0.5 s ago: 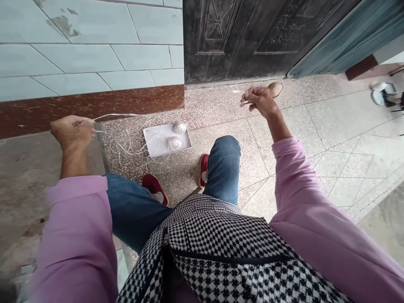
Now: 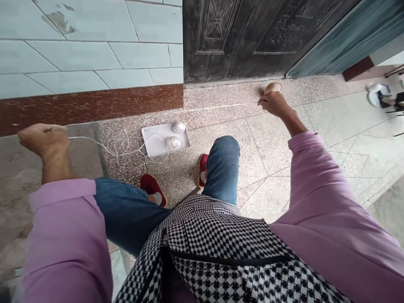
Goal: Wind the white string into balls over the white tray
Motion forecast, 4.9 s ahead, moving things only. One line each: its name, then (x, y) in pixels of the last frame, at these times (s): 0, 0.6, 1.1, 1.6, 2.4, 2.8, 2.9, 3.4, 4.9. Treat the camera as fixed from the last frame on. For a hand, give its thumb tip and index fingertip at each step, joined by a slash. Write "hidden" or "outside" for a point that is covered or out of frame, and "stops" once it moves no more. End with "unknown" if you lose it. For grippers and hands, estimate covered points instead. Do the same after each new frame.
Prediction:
loose white string: (158, 115) (140, 130) (156, 123) (191, 121) (172, 127) (198, 124) (191, 127) (151, 130) (164, 127)
right hand: (258, 102)/(257, 106) (242, 111)/(239, 108) (164, 120)/(171, 125) (246, 110)/(249, 115) (188, 125)/(199, 127) (251, 111)/(259, 118) (246, 113)/(248, 115) (153, 138)/(157, 139) (170, 125)/(179, 129)

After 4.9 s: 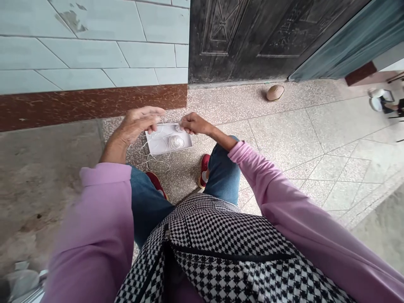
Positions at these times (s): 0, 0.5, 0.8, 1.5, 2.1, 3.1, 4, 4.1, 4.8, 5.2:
loose white string: (168, 125) (169, 119) (165, 131) (168, 119) (173, 120) (167, 128) (155, 130) (159, 128) (198, 119) (167, 126)
left hand: (161, 121)/(164, 117) (127, 122)/(129, 125) (151, 122)/(154, 115) (133, 120)/(135, 119) (148, 122)/(147, 121) (141, 123)/(142, 123) (151, 128)/(148, 129) (157, 127)/(153, 128) (148, 125)/(148, 126) (159, 127)/(158, 126)
right hand: (174, 124)/(182, 128) (204, 113)/(213, 117) (183, 122)/(190, 124) (202, 118)/(207, 121) (195, 121)/(204, 123) (223, 125)/(222, 123) unknown

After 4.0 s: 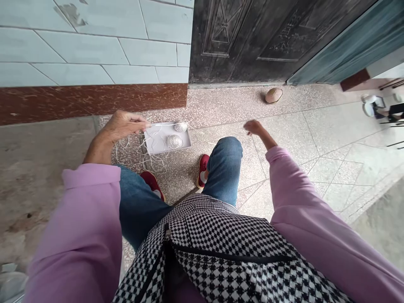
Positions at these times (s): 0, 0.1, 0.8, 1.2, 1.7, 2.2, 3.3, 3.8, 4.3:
loose white string: (155, 129) (159, 127) (198, 119) (167, 125) (184, 118) (171, 124) (193, 119) (179, 117) (175, 120)
left hand: (150, 126)/(147, 127) (156, 126)/(152, 126) (147, 124)/(147, 124) (159, 126)/(158, 124) (153, 125)/(153, 123) (163, 126)/(160, 126) (165, 122)/(164, 123) (158, 122)/(159, 123) (164, 122)/(163, 122)

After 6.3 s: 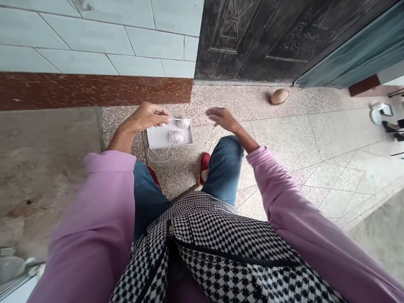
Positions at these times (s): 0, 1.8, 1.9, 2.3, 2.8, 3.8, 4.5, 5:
loose white string: (189, 125) (205, 126) (212, 137) (203, 111) (213, 138) (211, 136) (219, 139) (226, 145)
left hand: (172, 121)/(170, 122) (180, 123)/(179, 125) (183, 122)/(182, 124) (176, 121)/(173, 123) (178, 125)/(176, 126) (184, 126)/(183, 127) unknown
right hand: (201, 116)/(205, 119) (248, 117)/(250, 123) (228, 115)/(230, 118) (225, 105)/(233, 116) (240, 119)/(242, 124) (244, 127)/(246, 126) (271, 123)/(274, 132) (256, 156)/(259, 160)

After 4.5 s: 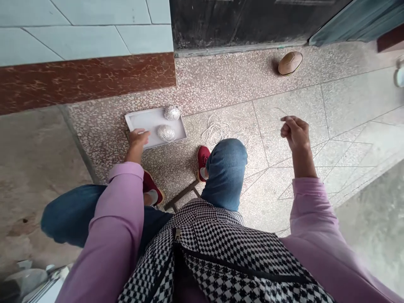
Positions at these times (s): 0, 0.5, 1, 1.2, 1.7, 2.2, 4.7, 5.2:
large white string ball: (166, 133) (160, 127) (152, 118) (126, 106) (115, 112) (95, 111) (93, 115) (84, 108)
loose white string: (216, 131) (224, 134) (218, 130) (216, 135) (160, 140) (151, 121) hidden (166, 148)
right hand: (280, 110)/(283, 121) (259, 146)/(262, 150) (220, 119)/(220, 119) (155, 69)/(156, 70) (107, 92)/(112, 90) (112, 59)/(113, 66) unknown

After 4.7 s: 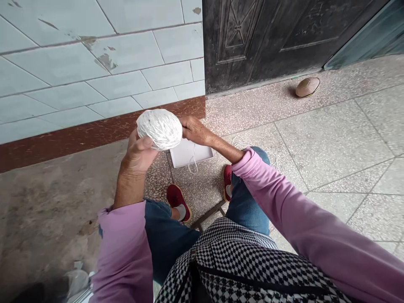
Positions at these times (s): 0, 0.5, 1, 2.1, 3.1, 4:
large white string ball: (160, 129) (153, 129) (169, 143) (165, 135) (148, 126) (167, 135)
loose white string: hidden (198, 156) (191, 135) (182, 137) (169, 141) (191, 141)
left hand: (157, 138)/(157, 118) (163, 136)/(146, 119) (162, 148)/(171, 125) (174, 140)/(163, 124) (152, 124)/(140, 117) (161, 141)/(165, 114)

